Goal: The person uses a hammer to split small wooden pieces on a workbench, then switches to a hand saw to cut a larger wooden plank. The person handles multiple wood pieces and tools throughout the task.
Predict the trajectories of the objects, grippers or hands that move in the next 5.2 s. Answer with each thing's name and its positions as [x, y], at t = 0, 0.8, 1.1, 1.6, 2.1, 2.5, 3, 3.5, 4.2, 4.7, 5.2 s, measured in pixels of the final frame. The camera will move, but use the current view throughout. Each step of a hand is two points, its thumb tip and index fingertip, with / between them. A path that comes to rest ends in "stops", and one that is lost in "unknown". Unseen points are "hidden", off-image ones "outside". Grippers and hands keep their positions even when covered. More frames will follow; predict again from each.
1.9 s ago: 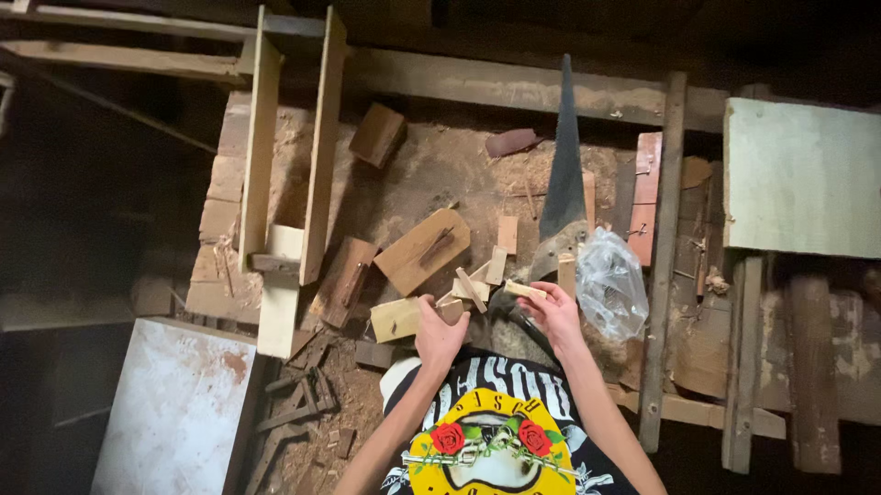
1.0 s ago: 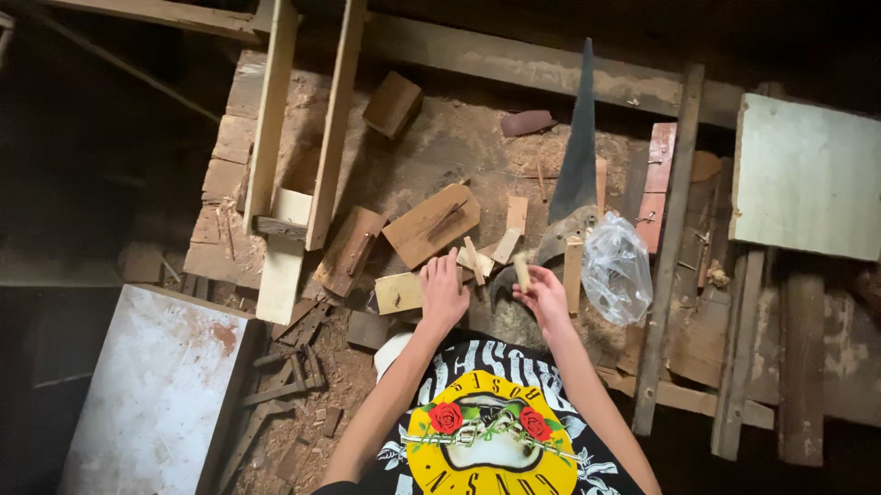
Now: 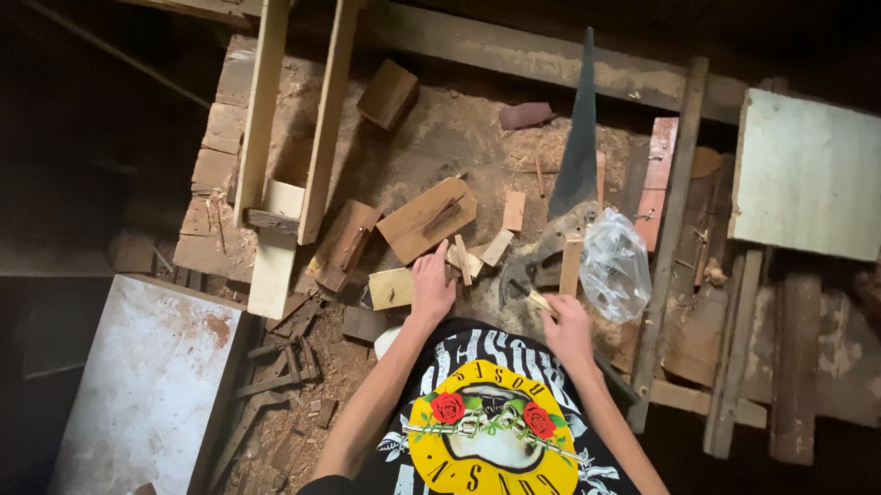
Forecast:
small pale yellow wood strip: [540, 301] [559, 214] [563, 216] [506, 276] [508, 259] [484, 242] [490, 243] [490, 243] [496, 243] stops
claw hammer with black handle: [562, 326] [588, 245] [592, 250] stops
brown rectangular wood block: [452, 274] [453, 273] [444, 278] [441, 283] [440, 287] [437, 281] [444, 293] stops
left hand: [452, 281]/[444, 240] [457, 277]/[451, 243] [449, 289]/[439, 260] [451, 304]/[427, 280] [448, 295]/[424, 281] [460, 302]/[457, 297] [426, 282]/[424, 282] [472, 287]/[473, 278] [490, 284]/[489, 249] [481, 285]/[490, 251] [480, 284]/[491, 253]
right hand: [544, 312]/[547, 297] [558, 227]/[567, 214] [561, 226]/[569, 213] [508, 284]/[516, 268] [509, 264]/[515, 254] [489, 251]/[498, 235] [496, 260]/[510, 238] [499, 259]/[508, 234] [514, 265]/[518, 254] [624, 264]/[619, 253] [613, 272]/[609, 266]

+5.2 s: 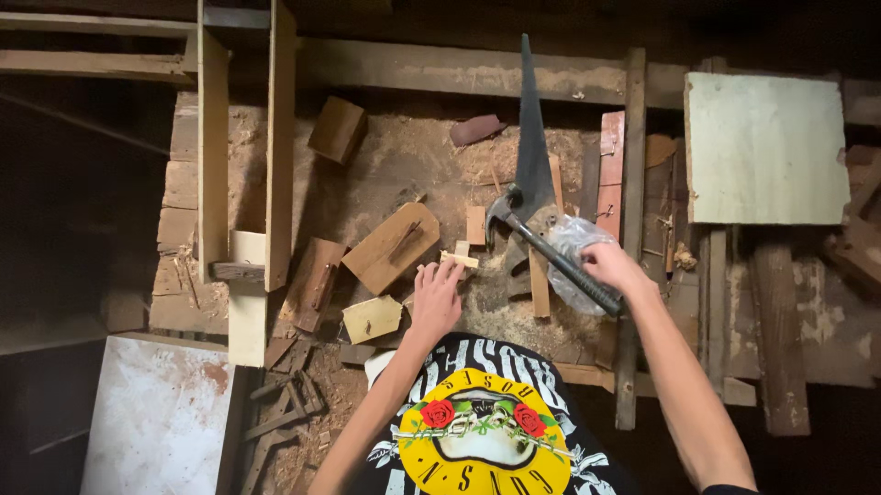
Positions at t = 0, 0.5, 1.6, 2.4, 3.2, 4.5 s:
clear plastic bag: [580, 261] [575, 259] [566, 250] [566, 265] [573, 253] [589, 265]
left hand: [453, 297]/[459, 264] [452, 296]/[457, 264] [581, 266]/[562, 254] [564, 282]/[565, 275] [589, 252]/[584, 251] [462, 267]/[457, 261]
right hand: [584, 263]/[580, 258] [575, 265]/[580, 261] [577, 274]/[575, 258] [570, 272]/[571, 267] [584, 257]/[581, 260] [496, 280]/[494, 274]

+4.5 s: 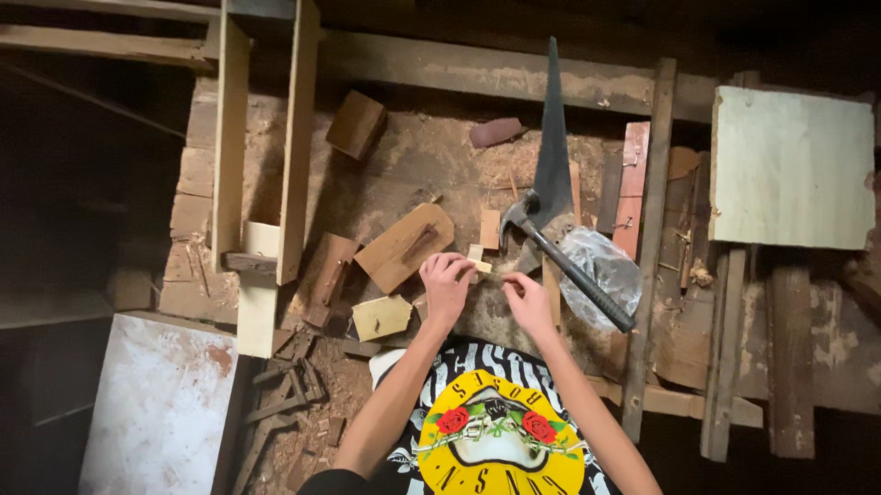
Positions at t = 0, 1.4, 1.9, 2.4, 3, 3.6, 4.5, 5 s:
claw hammer with black handle: [569, 268] [565, 266] [552, 258] [518, 294] [511, 298] [508, 296] [515, 295] [517, 290]
left hand: [473, 271]/[468, 266] [473, 265]/[470, 263] [471, 264]/[468, 261] [472, 264]/[469, 261] [467, 266]/[468, 260] [466, 268]/[467, 258] [474, 269]/[461, 245] [477, 272]/[465, 250]
right hand: [505, 285]/[504, 279] [541, 262]/[550, 241] [540, 252]/[552, 257] [508, 299]/[518, 299] [503, 306]/[515, 303] [502, 303]/[516, 304] [509, 304]/[519, 304] [511, 301]/[521, 302]

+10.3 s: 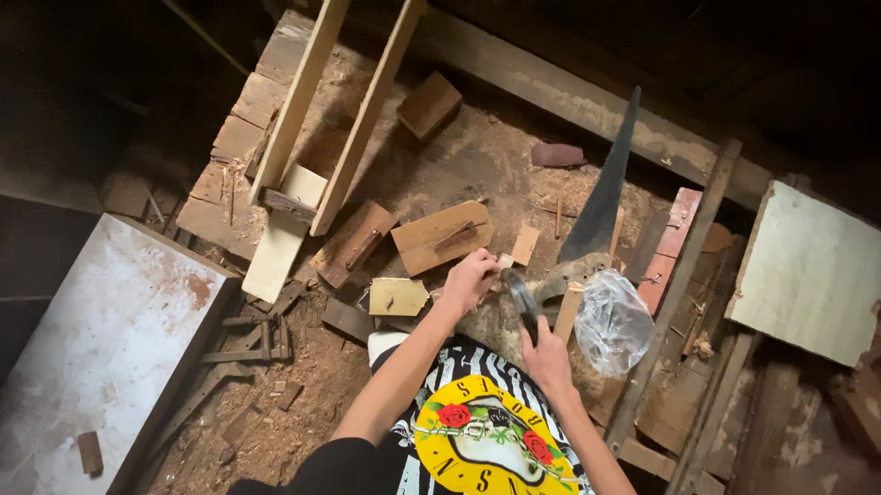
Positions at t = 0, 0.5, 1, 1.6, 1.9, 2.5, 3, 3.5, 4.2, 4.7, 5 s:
small pale yellow wood strip: [497, 272] [500, 272] [504, 272] [502, 274] [502, 274] [504, 290] [509, 291] [498, 290] [494, 289] [491, 286] [486, 285]
claw hammer with black handle: [530, 320] [534, 322] [539, 327] [546, 332] [547, 330] [529, 320] [528, 333] [523, 330] [524, 323] stops
thin tan wood stick: hidden hidden hidden [484, 298] [497, 314] [516, 341] [513, 338] stops
beige rectangular wood block: [505, 261] [505, 261] [505, 261] [505, 261] [505, 261] [512, 294] [501, 292] stops
left hand: [496, 276]/[498, 269] [498, 280]/[497, 267] [493, 285]/[493, 248] [475, 311]/[461, 279] [478, 318]/[462, 302] [495, 334]/[499, 299] [498, 333]/[500, 293] [494, 331]/[498, 292] [487, 330]/[497, 292] stops
right hand: [524, 327]/[534, 324] [525, 327]/[532, 333] [529, 332]/[536, 338] [537, 338]/[542, 343] [534, 330]/[542, 330] [518, 332]/[522, 334] [518, 338]/[526, 340] [513, 332]/[523, 334] stops

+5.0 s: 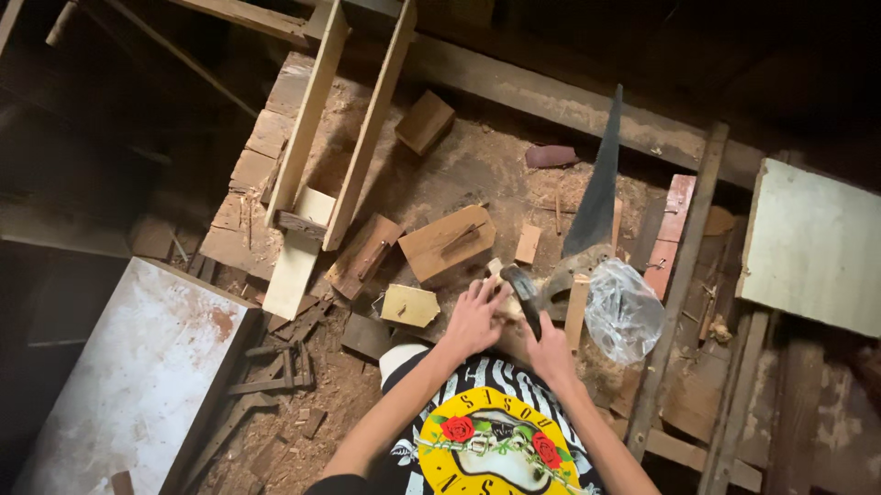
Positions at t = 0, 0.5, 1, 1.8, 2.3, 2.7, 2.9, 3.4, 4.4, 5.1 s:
small pale yellow wood strip: [494, 279] [499, 272] [501, 272] [499, 277] [500, 275] [505, 286] [502, 302] [507, 322] hidden [523, 322]
claw hammer with black handle: [533, 316] [535, 313] [536, 317] [542, 317] [542, 325] [554, 335] [556, 337] [557, 344] [561, 355] [550, 358]
brown rectangular wood block: [512, 341] [512, 341] [512, 341] [512, 341] [512, 341] [512, 341] [512, 341] [512, 341] [524, 268] [534, 258]
thin tan wood stick: [519, 319] [519, 319] [519, 319] [519, 319] [519, 319] [519, 319] [519, 319] [519, 319] [511, 295] [529, 294]
beige rectangular wood block: [496, 269] [496, 269] [496, 269] [496, 269] [496, 269] [496, 269] [496, 269] [525, 308] [500, 306] [509, 306]
left hand: [499, 323]/[507, 287] [500, 323]/[505, 287] [500, 327]/[507, 286] [500, 331]/[506, 289] [499, 320]/[505, 287] [482, 299]/[499, 270] [487, 322]/[491, 294] [496, 341]/[517, 297] [508, 321]/[482, 297] [506, 332]/[502, 325]
right hand: [524, 327]/[533, 325] [528, 323]/[538, 321] [526, 326]/[538, 322] [529, 324]/[538, 321] [533, 332]/[542, 332] [547, 344]/[554, 348] [547, 344]/[554, 353] [550, 356]/[556, 363] [555, 364]/[562, 368] [544, 365]/[547, 371]

